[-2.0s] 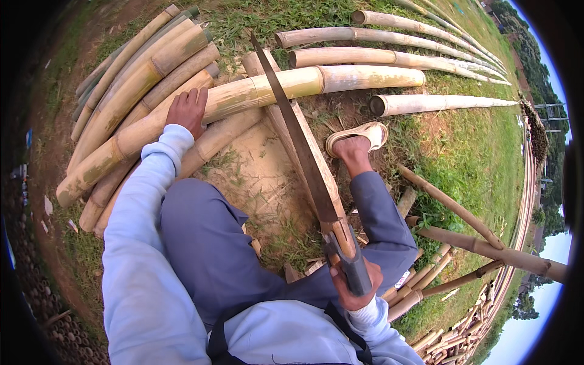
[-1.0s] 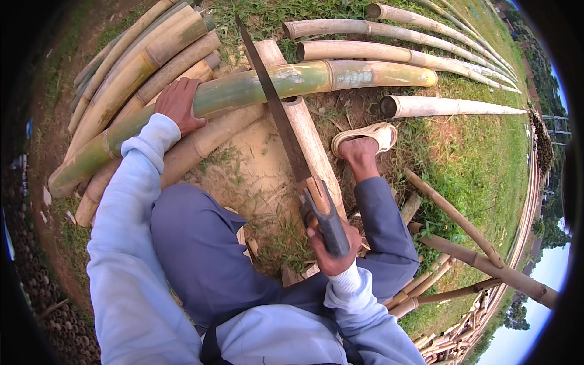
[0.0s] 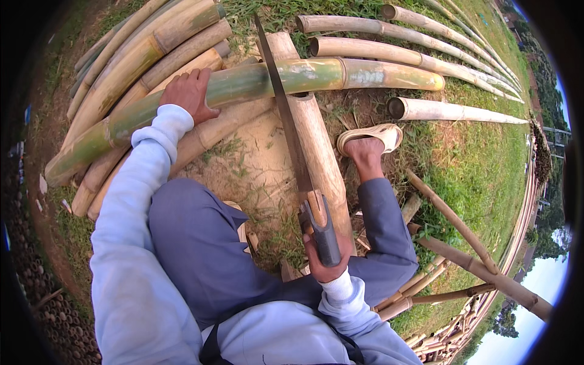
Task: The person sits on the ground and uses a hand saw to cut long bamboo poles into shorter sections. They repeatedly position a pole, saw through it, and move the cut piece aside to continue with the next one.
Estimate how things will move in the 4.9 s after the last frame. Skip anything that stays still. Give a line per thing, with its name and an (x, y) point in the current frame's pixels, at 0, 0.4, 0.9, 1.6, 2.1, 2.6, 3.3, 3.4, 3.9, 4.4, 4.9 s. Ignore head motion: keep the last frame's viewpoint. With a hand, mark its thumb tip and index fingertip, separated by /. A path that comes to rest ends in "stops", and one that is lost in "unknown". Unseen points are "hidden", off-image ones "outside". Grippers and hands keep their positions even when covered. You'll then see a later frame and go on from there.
hand saw: (299, 164) (302, 173) (304, 180) (294, 110) (294, 125) (298, 158) (288, 94) (288, 111) (285, 97) (287, 101) (284, 97)
right hand: (306, 236)/(309, 231) (310, 242)/(312, 239) (310, 255)/(310, 244) (295, 184)/(298, 184) (298, 198)/(301, 195) (300, 225)/(302, 218) (290, 166)/(295, 168) (290, 191)/(295, 188) (288, 166)/(293, 164) (290, 175)/(294, 174) (282, 156)/(288, 153)

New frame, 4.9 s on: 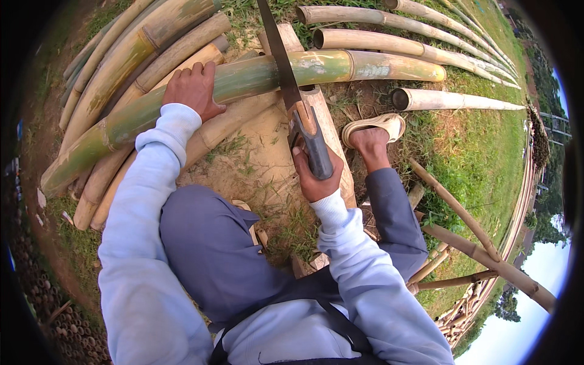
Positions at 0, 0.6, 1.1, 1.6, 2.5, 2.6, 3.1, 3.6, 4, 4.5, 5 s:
hand saw: (291, 93) (314, 192) (285, 75) (284, 82) (312, 177) (317, 190) (283, 75) (285, 86) (312, 128) (323, 185) (324, 163)
right hand: (291, 154)/(297, 151) (320, 271)/(324, 263) (284, 125)/(289, 126) (278, 136)/(286, 135) (320, 253)/(324, 243) (323, 270)/(326, 261) (285, 129)/(289, 129) (276, 138)/(284, 138) (315, 197)/(319, 187) (334, 261)/(340, 254) (332, 238)/(338, 228)

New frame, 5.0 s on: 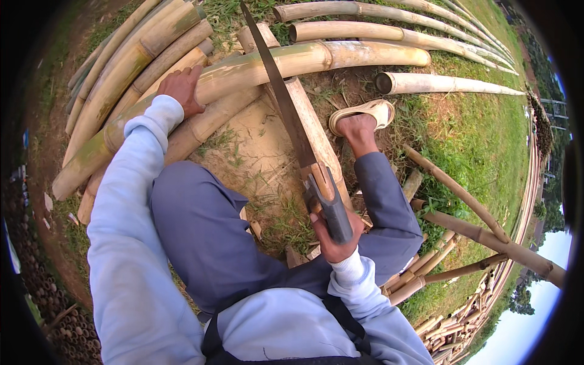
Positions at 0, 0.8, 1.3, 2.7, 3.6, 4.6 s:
hand saw: (299, 141) (291, 145) (287, 136) (287, 130) (276, 87) (276, 87)
right hand: (314, 217)/(319, 206) (299, 209)/(302, 203) (301, 206)/(303, 202) (303, 203)/(305, 199) (284, 148)/(286, 148) (284, 145)/(287, 145)

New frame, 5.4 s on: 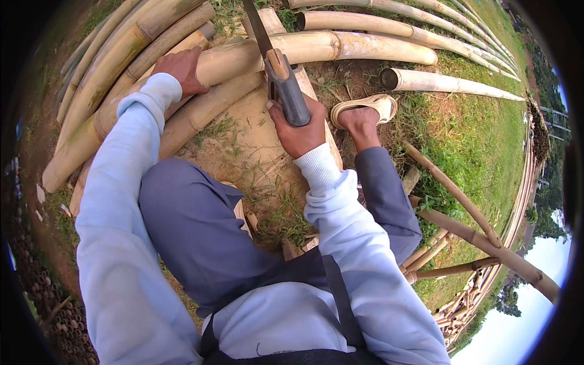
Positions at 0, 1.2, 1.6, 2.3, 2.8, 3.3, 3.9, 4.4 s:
hand saw: (272, 59) (276, 54) (298, 154) (311, 150) (312, 158) (299, 163) (295, 141) (284, 145)
thick green and tan bamboo pole: (212, 66) (216, 65) (209, 68) (216, 62) (211, 67) (202, 70) stops
left hand: (204, 84)/(192, 58) (208, 86)/(196, 61) (203, 86)/(193, 60) (206, 82)/(197, 52) (198, 88)/(193, 55) (191, 89)/(185, 57) (198, 92)/(186, 59) (201, 89)/(185, 62)
right hand: (274, 107)/(279, 109) (278, 112)/(282, 110) (309, 222)/(310, 212) (322, 220)/(325, 215) (324, 229)/(330, 221) (315, 242)/(322, 234) (306, 219)/(313, 210) (293, 220)/(298, 215)

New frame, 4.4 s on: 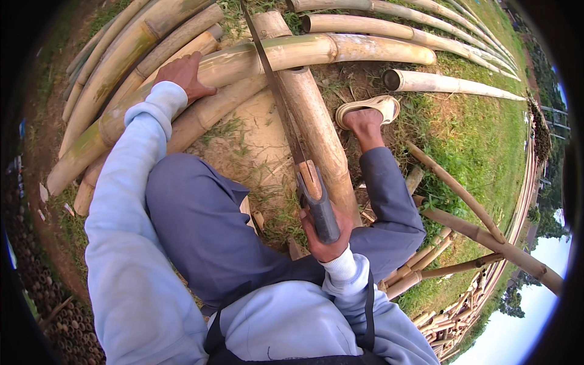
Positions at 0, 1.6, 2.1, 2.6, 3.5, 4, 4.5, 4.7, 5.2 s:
hand saw: (294, 141) (283, 93) (286, 116) (294, 135) (293, 157) (297, 157) (295, 81) (363, 112) (392, 119)
thick green and tan bamboo pole: (213, 71) (219, 61) (219, 61) (223, 62) (218, 62) (222, 60) (186, 84) (181, 98) (122, 144)
left hand: (211, 88)/(195, 61) (214, 87)/(201, 57) (210, 87)/(195, 61) (211, 85)/(196, 59) (209, 85)/(196, 55) (209, 84)/(195, 56) (217, 91)/(206, 63) (212, 103)/(199, 73) (172, 129)/(157, 84)
right hand: (303, 215)/(307, 210) (287, 155)/(295, 158) (296, 184)/(297, 181) (304, 205)/(304, 190) (305, 234)/(306, 220) (308, 233)/(307, 217) (302, 145)/(307, 134) (350, 189)/(356, 188) (380, 211)/(380, 214)

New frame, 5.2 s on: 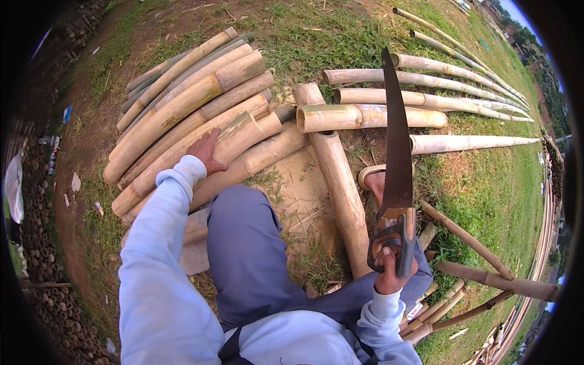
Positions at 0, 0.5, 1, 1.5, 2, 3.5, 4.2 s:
hand saw: (398, 173) (398, 164) (426, 166) (464, 197) (472, 257) (443, 198) (431, 196)
thick green and tan bamboo pole: (199, 162) (205, 114) (218, 103) (195, 121) (198, 113) stops
thick bamboo section with white patches: (370, 116) (370, 116) (370, 116) (370, 116) (401, 123) (349, 126) (246, 146)
left hand: (225, 168)/(217, 129) (239, 113)/(228, 68) (254, 106)/(255, 64) (238, 119)/(235, 95) (309, 105)/(306, 99) (248, 150)/(246, 114) (169, 194)/(163, 162)
right hand: (389, 248)/(388, 251) (391, 246)/(392, 250) (410, 248)/(410, 247) (437, 267)/(438, 264) (450, 292)/(454, 288) (416, 216)/(417, 203) (291, 227)/(285, 216)

